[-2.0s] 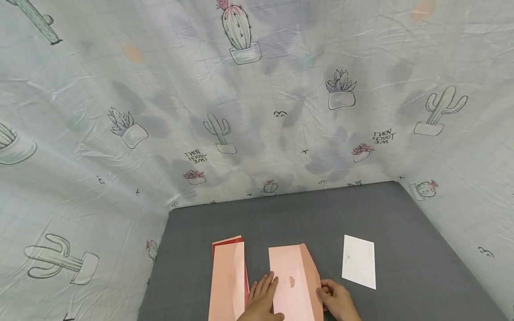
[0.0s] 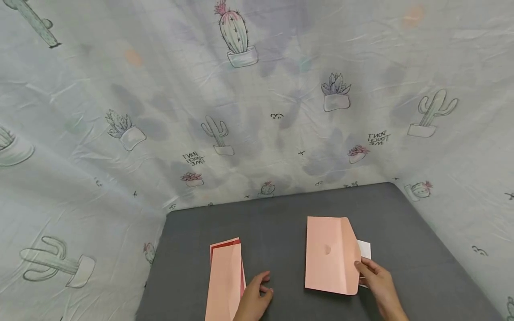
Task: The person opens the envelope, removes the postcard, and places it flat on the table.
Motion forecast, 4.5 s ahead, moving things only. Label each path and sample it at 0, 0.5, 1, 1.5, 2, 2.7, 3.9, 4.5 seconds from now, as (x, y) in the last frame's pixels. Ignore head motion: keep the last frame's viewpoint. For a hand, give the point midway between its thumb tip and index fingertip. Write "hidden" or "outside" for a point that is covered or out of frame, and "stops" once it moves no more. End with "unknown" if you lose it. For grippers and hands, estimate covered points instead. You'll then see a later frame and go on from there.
peach-pink envelope: (331, 254) (344, 250) (363, 245) (383, 240) (397, 247) (396, 256) stops
left hand: (269, 284) (227, 276) (216, 284) (217, 287) (216, 287) (217, 286) (216, 283) (215, 282)
right hand: (356, 261) (367, 258) (385, 255) (409, 253) (427, 264) (428, 275) (434, 261) (367, 257)

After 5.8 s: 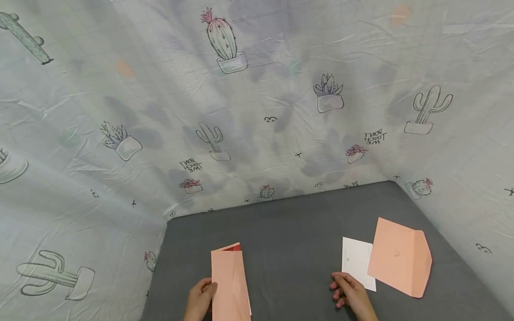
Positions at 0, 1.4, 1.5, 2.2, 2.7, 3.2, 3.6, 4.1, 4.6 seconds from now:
long pink envelope: (230, 288) (283, 288) (285, 289) (289, 287) (289, 284) (290, 287) stops
left hand: (212, 285) (269, 287) (270, 287) (270, 286) (279, 290) (286, 298) (287, 301) (286, 304) (286, 306)
right hand: (333, 279) (332, 279) (332, 279) (333, 276) (333, 273) (332, 275) (331, 280) (308, 289) (299, 296)

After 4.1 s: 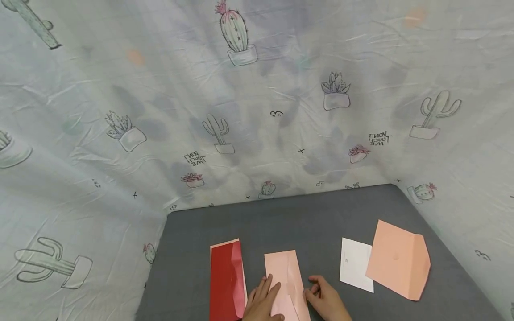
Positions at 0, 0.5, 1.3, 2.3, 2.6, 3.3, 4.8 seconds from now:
left hand: (282, 302) (282, 305) (286, 296) (286, 295) (286, 294) (286, 292) (283, 291)
right hand: (305, 289) (295, 296) (297, 285) (299, 283) (303, 283) (315, 282) (301, 283)

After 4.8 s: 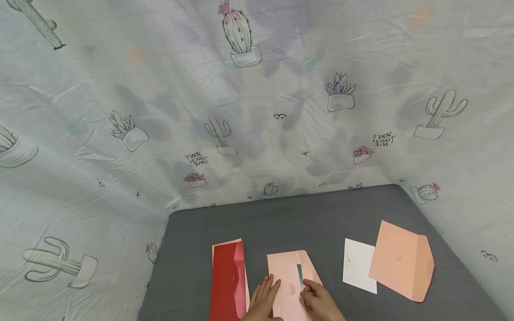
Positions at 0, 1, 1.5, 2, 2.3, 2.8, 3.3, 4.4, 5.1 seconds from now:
dark green postcard: (300, 276) hidden hidden (299, 280) (301, 282) (305, 283) (307, 286) (313, 282) (316, 281)
right hand: (301, 291) (299, 289) (299, 290) (298, 296) (298, 296) (302, 291) (307, 291) (321, 283) (326, 281)

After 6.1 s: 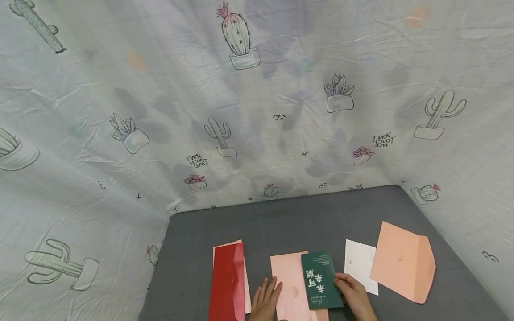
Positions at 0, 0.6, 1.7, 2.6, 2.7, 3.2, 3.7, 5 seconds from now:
dark green postcard: (322, 280) (316, 277) (315, 274) (324, 270) (325, 270) (332, 266) (339, 265) (346, 267)
right hand: (332, 281) (328, 280) (326, 277) (336, 274) (338, 273) (346, 270) (353, 270) (361, 272)

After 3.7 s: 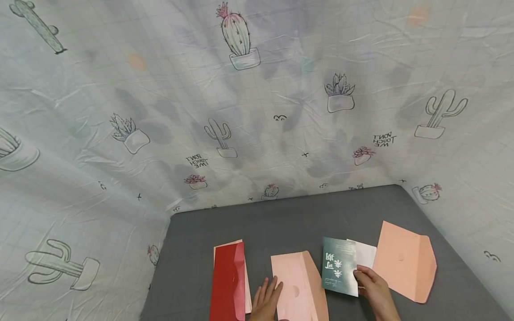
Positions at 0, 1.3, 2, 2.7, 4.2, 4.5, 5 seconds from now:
dark green postcard: (340, 266) (347, 268) (348, 270) stops
right hand: (353, 271) (362, 273) (363, 275) (364, 277) (368, 279) stops

